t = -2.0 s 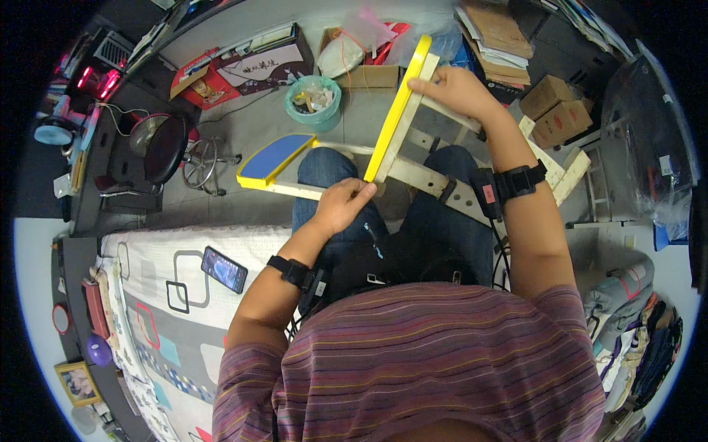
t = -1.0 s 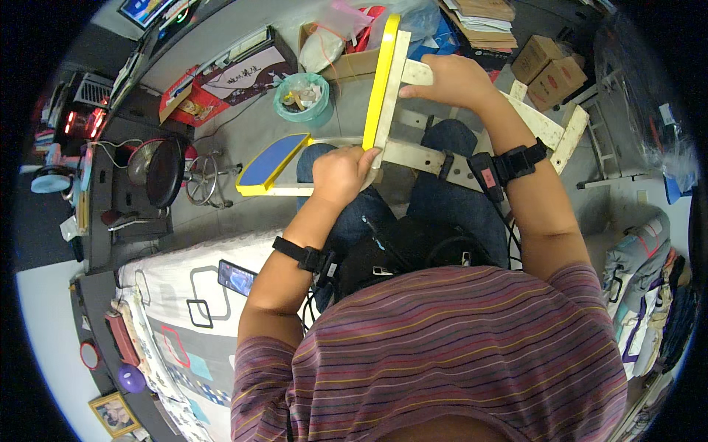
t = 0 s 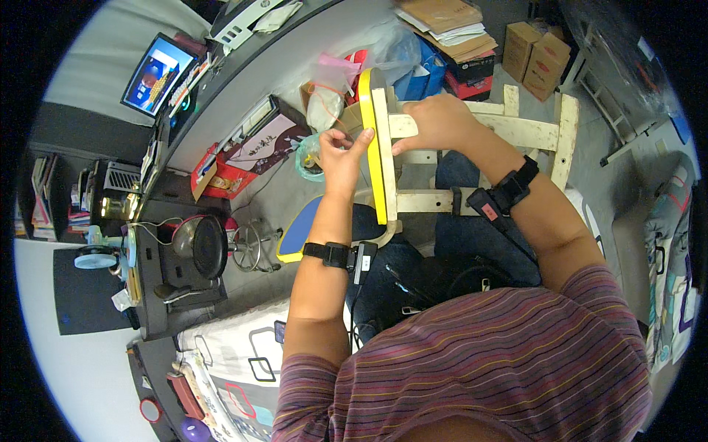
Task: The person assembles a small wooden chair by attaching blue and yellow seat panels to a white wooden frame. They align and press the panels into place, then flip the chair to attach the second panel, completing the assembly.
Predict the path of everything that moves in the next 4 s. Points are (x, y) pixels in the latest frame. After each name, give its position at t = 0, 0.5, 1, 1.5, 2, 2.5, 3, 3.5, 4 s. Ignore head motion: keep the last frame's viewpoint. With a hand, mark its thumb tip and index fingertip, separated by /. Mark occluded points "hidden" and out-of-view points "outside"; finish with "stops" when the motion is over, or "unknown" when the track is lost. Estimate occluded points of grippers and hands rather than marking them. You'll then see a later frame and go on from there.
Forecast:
left hand: (369, 131)/(342, 136) (362, 75)/(338, 89) (359, 97)/(355, 84) (366, 101)/(355, 86) (380, 107)/(354, 84) (393, 133)/(348, 113) (378, 126)/(367, 119) (387, 132)/(359, 119) (378, 145)/(368, 135)

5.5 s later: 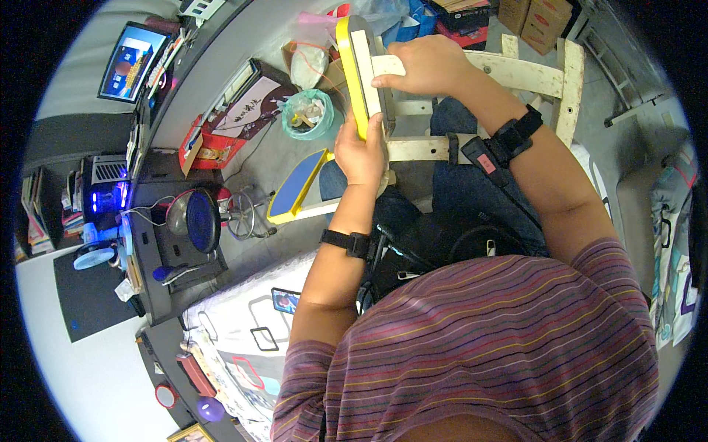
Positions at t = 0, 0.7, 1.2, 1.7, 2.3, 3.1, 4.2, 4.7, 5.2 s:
left hand: (380, 118)/(356, 104) (387, 120)/(339, 102) (383, 132)/(358, 118) (387, 146)/(337, 124) (382, 135)/(337, 111) (368, 101)/(329, 81) (324, 66)/(346, 53) (335, 106)/(351, 109) (373, 26)/(325, 13)
right hand: (377, 86)/(399, 61) (377, 84)/(402, 56) (378, 83)/(403, 57) (374, 68)/(401, 62) (377, 83)/(406, 62) (377, 82)/(409, 61) (381, 58)/(410, 63) (382, 58)/(409, 61) (400, 58)/(403, 53)

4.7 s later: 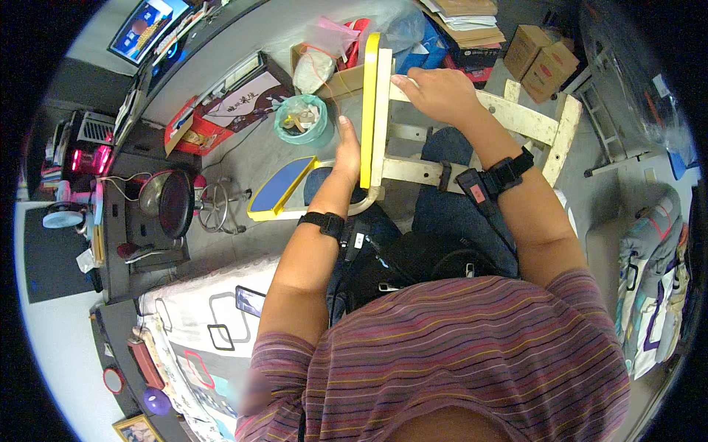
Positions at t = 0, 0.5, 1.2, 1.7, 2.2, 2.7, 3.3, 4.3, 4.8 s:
left hand: (339, 115)/(350, 121) (399, 47)/(358, 23) (407, 142)/(360, 112) (397, 145)/(367, 106) (407, 85)/(383, 46) (402, 94)/(384, 56) (389, 173)/(357, 131) (376, 118)/(355, 133) (388, 134)/(351, 114)
right hand: (398, 79)/(420, 87) (413, 83)/(415, 79) (418, 65)/(428, 65) (410, 75)/(424, 83) (404, 79)/(419, 90) (400, 78)/(415, 92) (398, 76)/(411, 89) stops

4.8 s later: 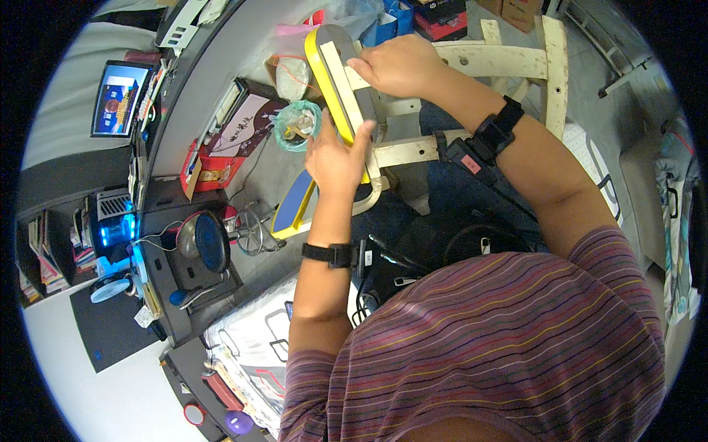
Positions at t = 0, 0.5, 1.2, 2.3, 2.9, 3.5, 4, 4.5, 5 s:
small white-framed chair with blue and yellow panels: (371, 128) (372, 130) (388, 137) (394, 126) (382, 131) (380, 130) (380, 131) (378, 132) (375, 128)
left hand: (369, 124)/(328, 116) (352, 119)/(346, 137) (378, 140)/(367, 151) (382, 137)/(376, 153) (389, 168)/(366, 183) (382, 164)/(364, 181) (370, 151)/(350, 159) (353, 92)/(315, 87) (351, 79)/(307, 64)
right hand: (355, 63)/(376, 66) (353, 63)/(376, 65) (370, 54)/(375, 42) (371, 39)/(386, 26) (362, 57)/(382, 53) (364, 58)/(381, 54) (358, 61)/(380, 60) (358, 62)/(383, 64) (358, 63)/(382, 67)

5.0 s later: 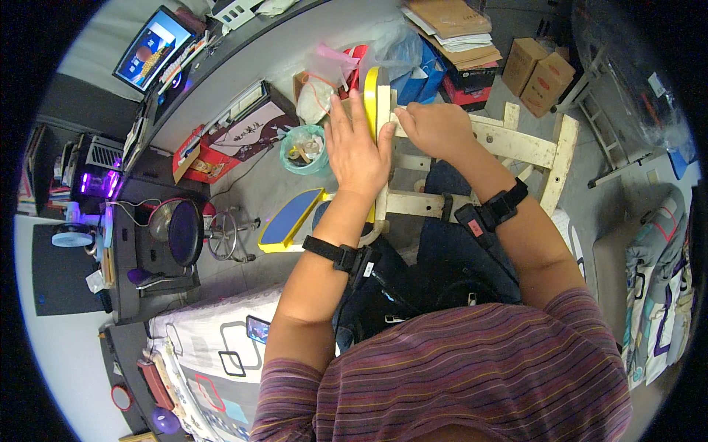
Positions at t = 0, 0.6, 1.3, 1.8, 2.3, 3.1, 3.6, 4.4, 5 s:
small white-framed chair with blue and yellow panels: (394, 175) (392, 175) (395, 180) (404, 179) (404, 174) (405, 170) (410, 168) (398, 176) (396, 176)
left hand: (390, 124)/(356, 96) (389, 144)/(380, 109) (385, 123)/(377, 88) (395, 180)/(355, 152) (398, 207)/(350, 173) (395, 202)/(365, 168) (398, 191)/(368, 165) (243, 194)/(294, 146) (381, 90)/(351, 100)
right hand: (399, 112)/(416, 122) (397, 112)/(415, 123) (398, 111)/(414, 116) (411, 98)/(423, 91) (413, 98)/(426, 95) (406, 102)/(423, 102) (405, 101)/(422, 103) (406, 105)/(423, 110) (393, 139)/(426, 124)

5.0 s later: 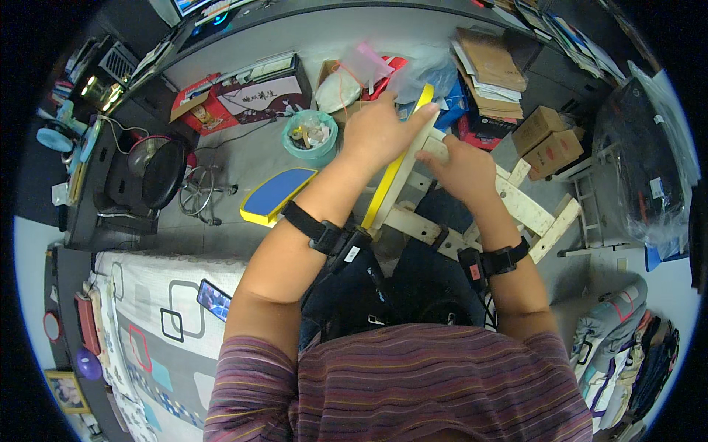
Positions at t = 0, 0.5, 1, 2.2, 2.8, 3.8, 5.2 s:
small white-framed chair with blue and yellow panels: (407, 190) (410, 195) (420, 191) (395, 160) (392, 166) (393, 155) (389, 164)
left hand: (431, 109)/(393, 105) (448, 98)/(441, 87) (460, 100)/(453, 84) (435, 156)/(431, 138) (404, 173)/(373, 186) (386, 217)/(350, 211) (374, 80)/(375, 49)
right hand: (418, 156)/(449, 154) (444, 152)/(455, 133) (458, 162)/(463, 139) (497, 230)/(510, 202) (496, 235)/(510, 182) (480, 94)/(496, 86) (477, 103)/(514, 103)

